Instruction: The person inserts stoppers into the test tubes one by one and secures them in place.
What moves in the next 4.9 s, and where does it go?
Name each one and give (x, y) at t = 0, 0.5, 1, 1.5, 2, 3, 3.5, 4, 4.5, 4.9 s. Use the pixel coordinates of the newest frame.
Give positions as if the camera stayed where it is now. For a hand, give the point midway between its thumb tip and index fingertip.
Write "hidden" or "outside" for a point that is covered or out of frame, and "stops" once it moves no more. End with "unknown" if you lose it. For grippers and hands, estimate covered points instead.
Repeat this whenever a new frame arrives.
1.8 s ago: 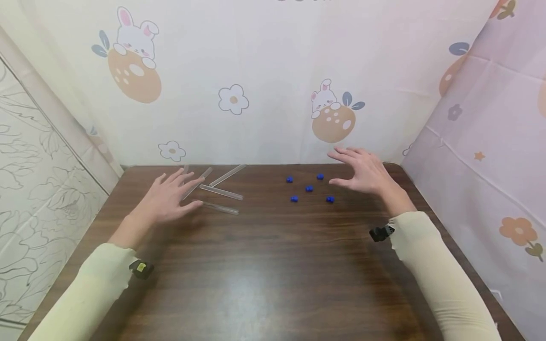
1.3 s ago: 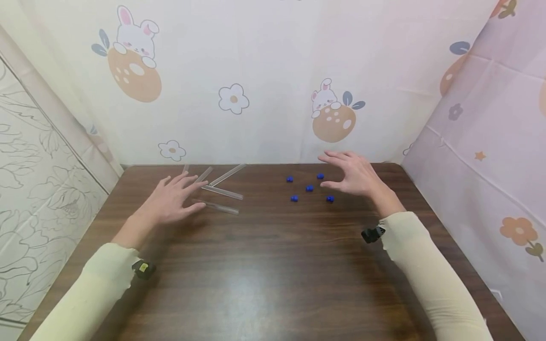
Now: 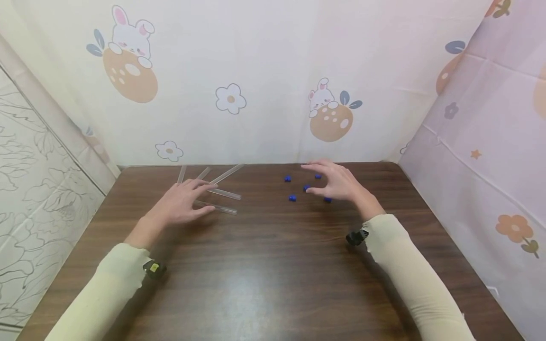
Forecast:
right hand: (313, 179) (307, 186) (303, 191) (299, 196) (299, 200) (300, 202) (301, 201) (301, 202) (302, 199) (303, 196)

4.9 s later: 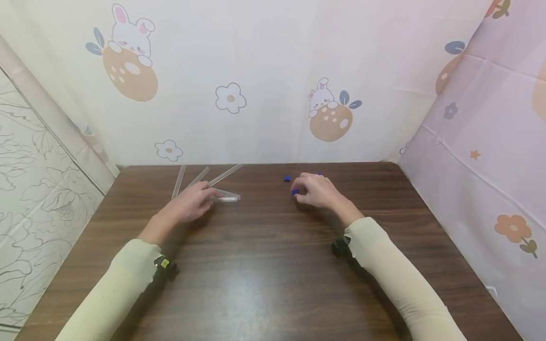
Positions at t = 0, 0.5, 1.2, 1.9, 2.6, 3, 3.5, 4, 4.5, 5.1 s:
clear test tube: (217, 200) (217, 197) (217, 190) (216, 184) (217, 181) (218, 181) (222, 179) (227, 179) (232, 179) (238, 180)
blue stopper: (295, 192) (297, 188) (300, 181) (302, 176) (302, 175) (302, 175) (300, 175) (296, 176) (293, 178) (288, 179)
left hand: (222, 200) (223, 197) (222, 191) (220, 184) (222, 181) (223, 181) (227, 180) (232, 180) (237, 180) (243, 181)
right hand: (303, 195) (305, 191) (308, 184) (310, 178) (310, 178) (311, 178) (308, 178) (305, 178) (303, 180) (296, 182)

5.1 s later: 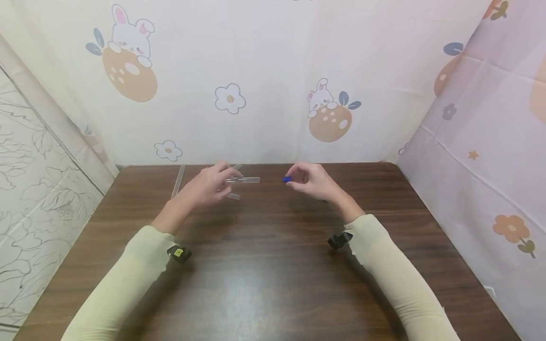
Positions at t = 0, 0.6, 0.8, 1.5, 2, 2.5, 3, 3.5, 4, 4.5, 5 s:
clear test tube: (237, 180) (246, 180) (248, 180) (254, 182) stops
blue stopper: (288, 179) (283, 179) (281, 181) (278, 182) stops
left hand: (242, 181) (252, 181) (254, 181) (259, 183) stops

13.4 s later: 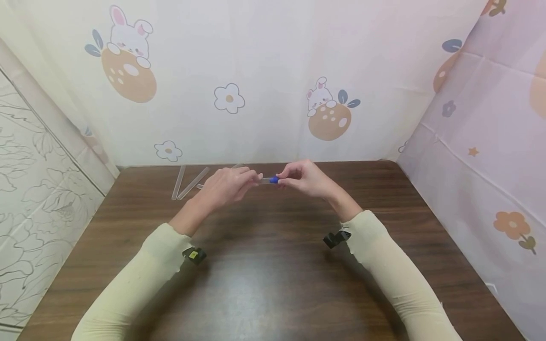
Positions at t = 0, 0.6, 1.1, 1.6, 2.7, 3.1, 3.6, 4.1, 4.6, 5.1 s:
clear test tube: (252, 181) (251, 182) (252, 179) (253, 178) (251, 182) (251, 182) (243, 179) (228, 179) (218, 179) (217, 176)
blue stopper: (274, 180) (273, 180) (273, 177) (274, 176) (273, 179) (273, 180) (264, 177) (249, 176) (239, 175) (238, 173)
left hand: (266, 182) (265, 184) (266, 181) (266, 179) (268, 184) (267, 183) (256, 180) (238, 179) (229, 178) (226, 175)
right hand: (286, 184) (285, 185) (285, 181) (287, 178) (286, 181) (285, 181) (293, 176) (307, 174) (319, 173) (323, 169)

